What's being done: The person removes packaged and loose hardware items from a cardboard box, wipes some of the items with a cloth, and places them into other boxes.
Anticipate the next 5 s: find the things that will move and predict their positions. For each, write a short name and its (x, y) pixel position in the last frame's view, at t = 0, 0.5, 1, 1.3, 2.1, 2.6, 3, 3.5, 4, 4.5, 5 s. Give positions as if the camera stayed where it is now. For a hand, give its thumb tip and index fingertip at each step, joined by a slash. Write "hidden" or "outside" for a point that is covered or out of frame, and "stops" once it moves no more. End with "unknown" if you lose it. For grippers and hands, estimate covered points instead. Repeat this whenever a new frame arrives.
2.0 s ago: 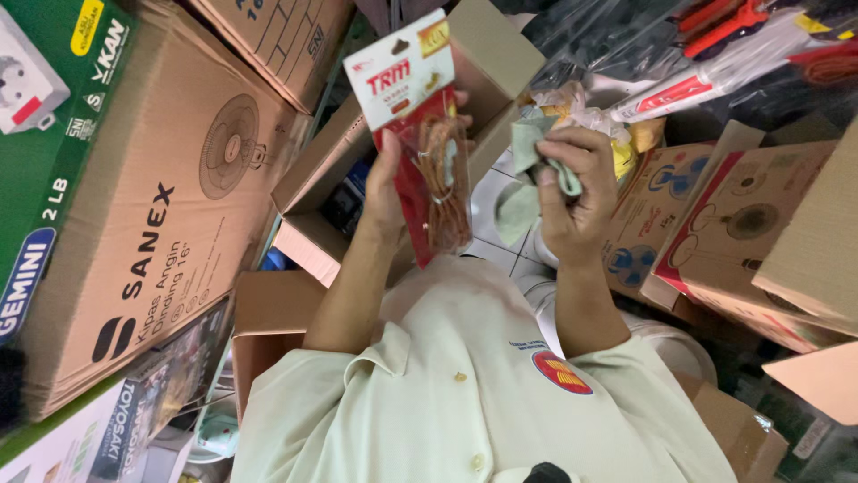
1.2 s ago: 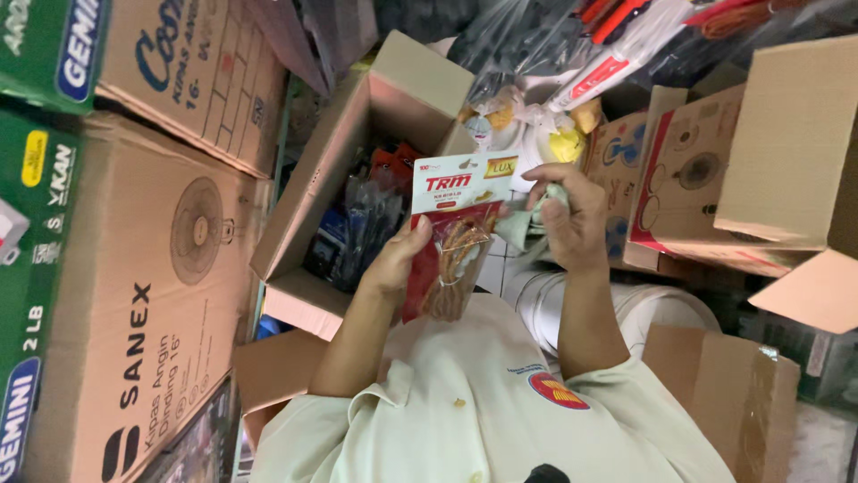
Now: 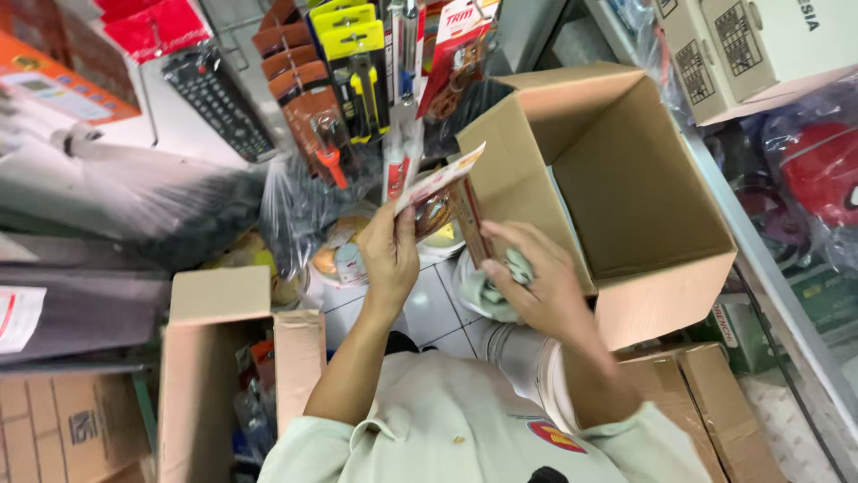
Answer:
red TRM pack with long copper cable bundle: (440, 195) (455, 117) (446, 67) (446, 66) (429, 33) (465, 90) stops
pale green cloth: (499, 284) (503, 126) (492, 87) (493, 85) (481, 76) (435, 180) (377, 302) (318, 447) (291, 449) (278, 405) (268, 409)
left hand: (410, 206)/(411, 196) (423, 98)/(427, 88) (422, 49)/(422, 55) (422, 46)/(422, 57) (417, 20)/(408, 15) (432, 183)/(433, 149) (360, 291)/(362, 258) (321, 443)/(306, 417) (308, 478)/(293, 464) (287, 420)/(265, 420) (298, 370)/(269, 374)
right hand: (490, 264)/(491, 226) (485, 103)/(470, 69) (474, 59)/(465, 27) (475, 58)/(468, 27) (459, 38)/outside (424, 168)/(411, 137) (383, 344)/(338, 324) (319, 457)/(284, 481) (295, 447)/(273, 451) (281, 409)/(268, 407) (270, 413)/(256, 412)

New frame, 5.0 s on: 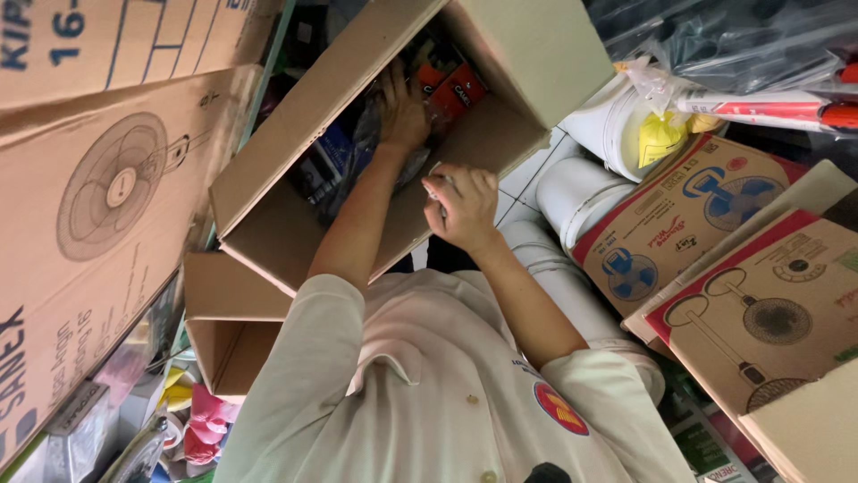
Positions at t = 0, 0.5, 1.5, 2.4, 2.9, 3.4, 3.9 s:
pale green cloth: (440, 195) (432, 197) (444, 197) outside outside outside outside
red TRM pack with round copper cable coil: hidden hidden (423, 109) (425, 453) (590, 461) (633, 482) outside
left hand: (440, 111)/(412, 68) (438, 118)/(404, 67) (417, 181)/(406, 126) (405, 476)/(435, 433) (597, 464)/(617, 438) (632, 480)/(661, 462) outside/(649, 461)
right hand: (433, 196)/(428, 182) (428, 195)/(423, 182) (431, 194)/(442, 182) outside outside outside outside

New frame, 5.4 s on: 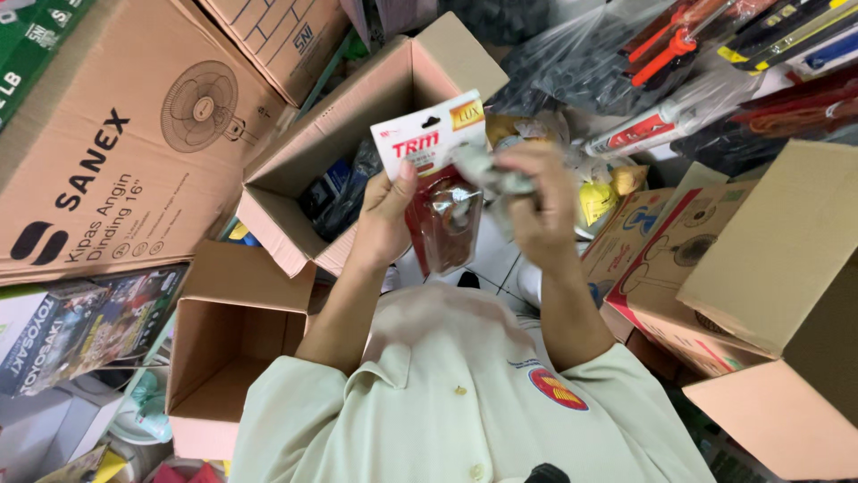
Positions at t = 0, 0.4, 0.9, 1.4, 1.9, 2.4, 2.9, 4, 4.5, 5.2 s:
pale green cloth: (493, 177) (507, 221) (476, 205) (466, 195) (471, 206) (598, 138) (585, 30) outside outside (469, 66)
red TRM pack with round copper cable coil: (438, 181) (405, 168) (417, 162) (411, 170) (396, 141) (500, 139) (522, 97) outside outside outside
left hand: (406, 169)/(438, 158) (356, 160)/(382, 138) (396, 167)/(423, 152) (372, 167)/(394, 146) (370, 146)/(389, 119) (514, 98)/(524, 91) outside outside outside (456, 79)/(463, 71)
right hand: (520, 186)/(508, 163) (523, 217)/(504, 194) (477, 205)/(468, 194) (485, 193)/(472, 174) (474, 216)/(474, 204) (600, 119)/(630, 88) (581, 11)/outside outside outside (472, 54)/(470, 37)

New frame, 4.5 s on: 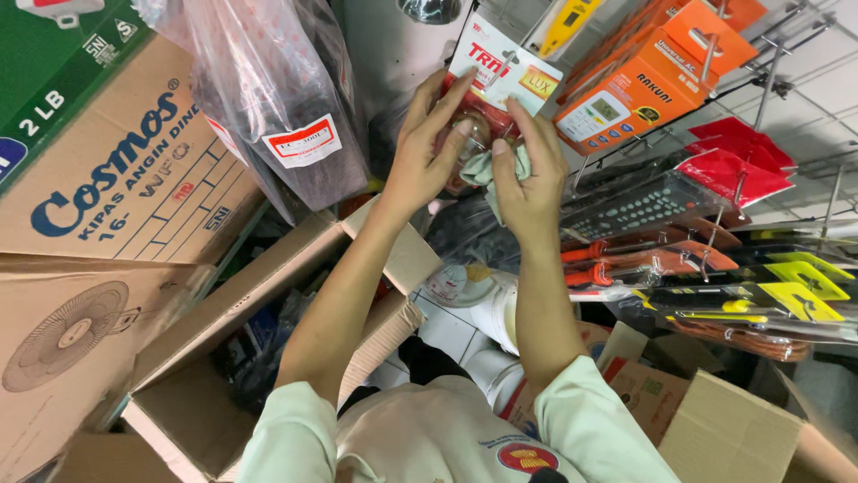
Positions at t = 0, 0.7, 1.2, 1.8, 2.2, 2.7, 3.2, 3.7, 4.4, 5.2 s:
pale green cloth: (496, 172) (397, 375) (406, 442) (355, 482) (334, 482) (302, 445) (299, 446) (310, 451) outside outside
red TRM pack with round copper cable coil: (488, 101) (485, 128) (485, 128) (485, 128) hidden hidden hidden hidden hidden hidden
clear plastic bag with dark hardware part: hidden hidden hidden hidden (288, 358) (288, 358) (288, 358) (269, 369) outside outside
left hand: (468, 130)/(470, 76) (385, 373)/(394, 342) (403, 472)/(387, 431) outside outside outside/(243, 463) (264, 391)/(244, 374) (248, 415)/(234, 404) outside outside
right hand: (500, 146)/(511, 102) (396, 404)/(395, 368) (411, 445)/(407, 394) (354, 467)/(348, 442) (329, 469)/(324, 464) (289, 436)/(294, 432) (288, 434)/(293, 431) (293, 432)/(305, 436) outside outside

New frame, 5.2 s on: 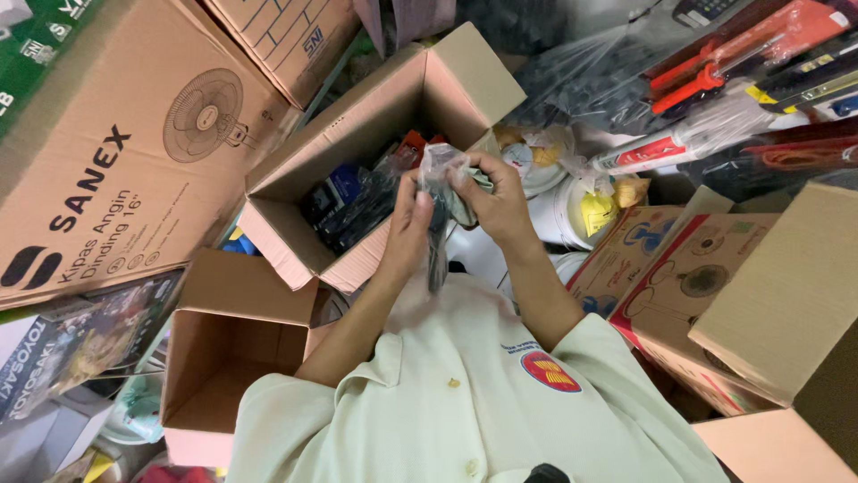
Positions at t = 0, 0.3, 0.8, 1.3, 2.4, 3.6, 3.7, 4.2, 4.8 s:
pale green cloth: (466, 199) (474, 189) (465, 212) (464, 210) (462, 221) (461, 151) (494, 148) (466, 148) (428, 178)
clear plastic bag with dark hardware part: (438, 201) (433, 181) (436, 193) (434, 189) (432, 191) (432, 208) (435, 206) (442, 220) (434, 221)
left hand: (433, 193)/(436, 176) (425, 184)/(429, 183) (424, 190)/(431, 179) (425, 187)/(428, 188) (415, 182)/(429, 180) (434, 202)/(438, 201) (439, 208)/(440, 204) (444, 221)/(443, 217) (449, 215)/(449, 210)
right hand: (452, 174)/(451, 168) (460, 177)/(463, 158) (452, 189)/(444, 184) (446, 199)/(446, 188) (451, 195)/(439, 180) (459, 147)/(458, 127) (467, 148)/(473, 124) (460, 143)/(459, 128) (428, 180)/(436, 177)

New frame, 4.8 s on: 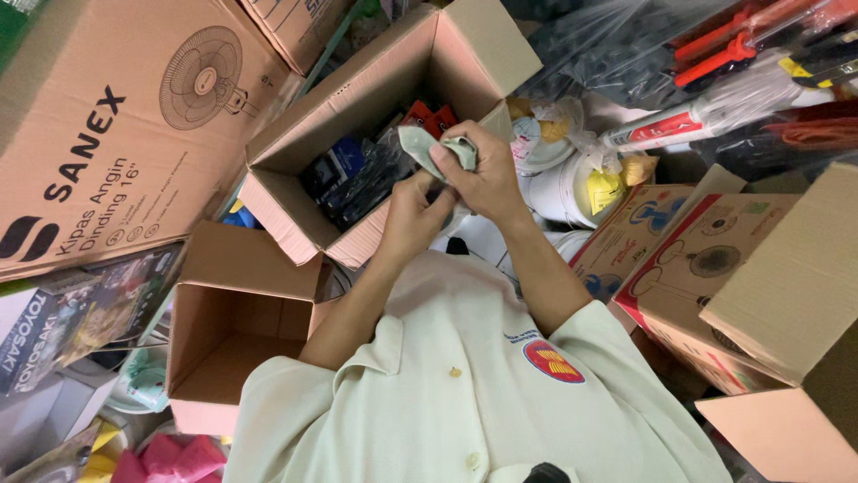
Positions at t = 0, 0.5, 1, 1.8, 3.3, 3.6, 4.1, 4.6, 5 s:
pale green cloth: (437, 150) (451, 174) (577, 132) (505, 187) (557, 162) (512, 213) (545, 224) (589, 235) (604, 164)
clear plastic bag with dark hardware part: (440, 196) (438, 205) (440, 182) (463, 190) (481, 197) (463, 148) (565, 160) (569, 182) (562, 143)
left hand: (457, 190)/(457, 185) (448, 180)/(450, 169) (446, 171)/(449, 166) (474, 199)/(473, 196) (465, 185)/(501, 188) (451, 145)/(492, 127) (541, 191)/(538, 130) (566, 179)/(578, 174) (554, 140)/(566, 137)
right hand: (437, 153)/(445, 149) (466, 170)/(475, 134) (570, 115)/(567, 94) (535, 171)/(510, 144) (534, 162)/(540, 155) (500, 214)/(512, 174) (526, 221)/(554, 167) (586, 235)/(598, 186) (588, 170)/(597, 138)

